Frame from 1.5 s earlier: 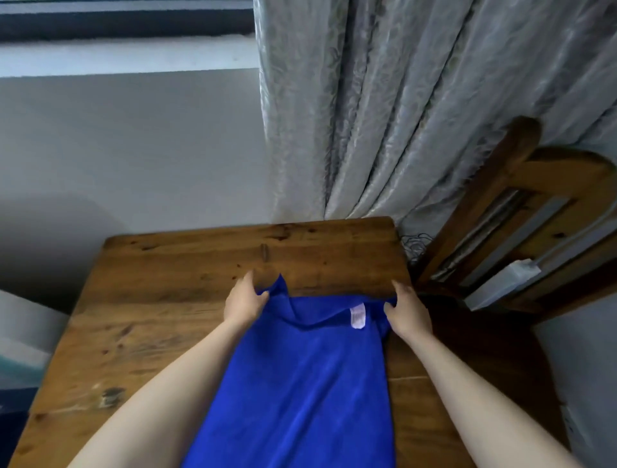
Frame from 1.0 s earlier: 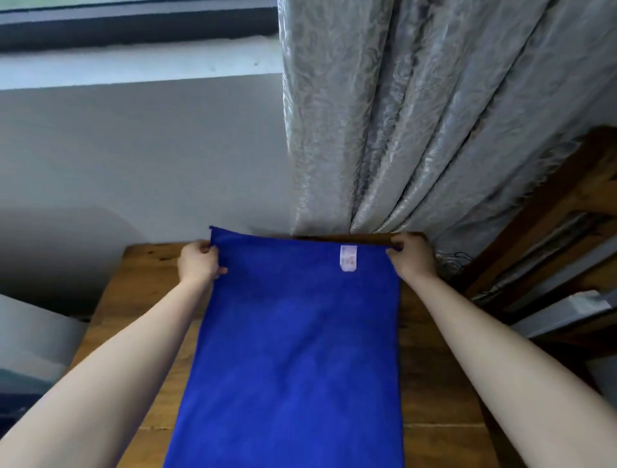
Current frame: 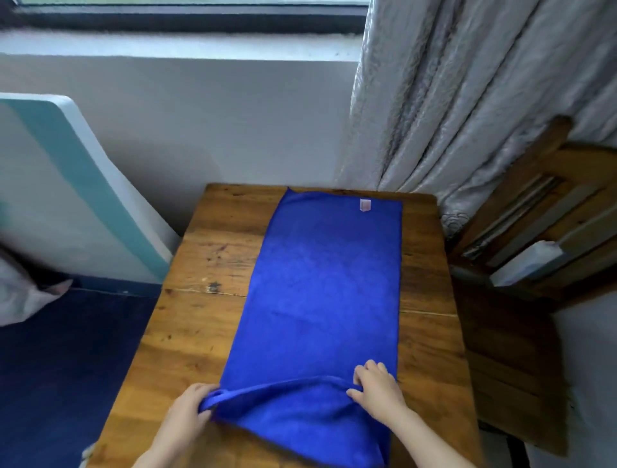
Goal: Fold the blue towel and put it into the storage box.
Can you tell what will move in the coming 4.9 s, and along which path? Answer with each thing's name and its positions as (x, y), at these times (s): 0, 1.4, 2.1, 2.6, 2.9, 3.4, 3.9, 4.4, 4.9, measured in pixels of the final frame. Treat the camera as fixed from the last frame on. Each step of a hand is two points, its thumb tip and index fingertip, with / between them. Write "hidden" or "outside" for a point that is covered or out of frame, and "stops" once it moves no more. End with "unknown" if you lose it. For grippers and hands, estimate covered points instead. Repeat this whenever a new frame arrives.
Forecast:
blue towel: (323, 309) (329, 254) (327, 263) (325, 250) (330, 258) (331, 264) (318, 263) (298, 310) (307, 292)
left hand: (209, 415)/(226, 394) (273, 171)/(274, 173) (259, 305)/(244, 300) (231, 282)/(235, 283) (219, 264)/(228, 263) (259, 314)/(255, 316) (221, 288)/(215, 285) (193, 344)/(197, 338) (223, 252)/(227, 253)
right hand: (344, 383)/(356, 385) (400, 194)/(400, 188) (383, 309)/(398, 303) (401, 304)/(400, 303) (414, 296)/(412, 293) (413, 330)/(415, 322) (432, 312)/(424, 302) (411, 356)/(403, 353) (393, 264)/(391, 263)

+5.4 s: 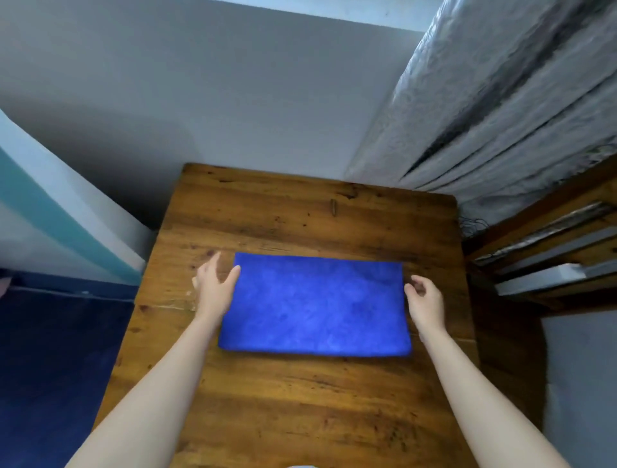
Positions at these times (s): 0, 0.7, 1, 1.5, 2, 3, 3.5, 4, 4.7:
blue towel: (317, 305) (317, 302) (315, 302) (273, 290) (276, 298) (275, 296) (319, 316) (378, 386) outside
left hand: (235, 268)/(220, 255) (237, 351)/(226, 329) (233, 351)/(224, 331) (213, 337)/(219, 331) (235, 326)/(226, 312) (246, 342)/(258, 325) (269, 336)/(294, 305) (309, 393)/(366, 400) outside
right hand: (409, 285)/(411, 278) (391, 342)/(396, 342) (398, 337)/(400, 332) (259, 311)/(258, 293) (303, 343)/(303, 324) (313, 353)/(294, 333) (315, 373)/(328, 311) (450, 398)/(438, 407) outside

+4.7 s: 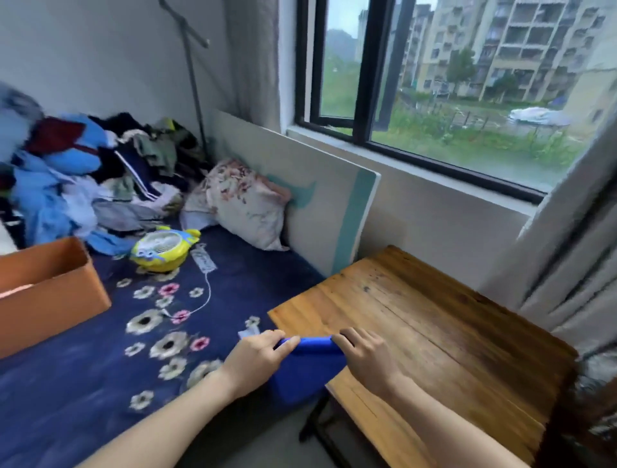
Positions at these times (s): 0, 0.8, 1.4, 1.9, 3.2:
blue towel: (308, 365) outside outside outside (66, 292)
left hand: (269, 349)/(293, 338) outside outside outside (46, 310)/(51, 307)
right hand: (346, 344)/(336, 342) (9, 383)/outside (41, 302)/(22, 297) (37, 292)/(15, 277) (82, 289)/(84, 290)

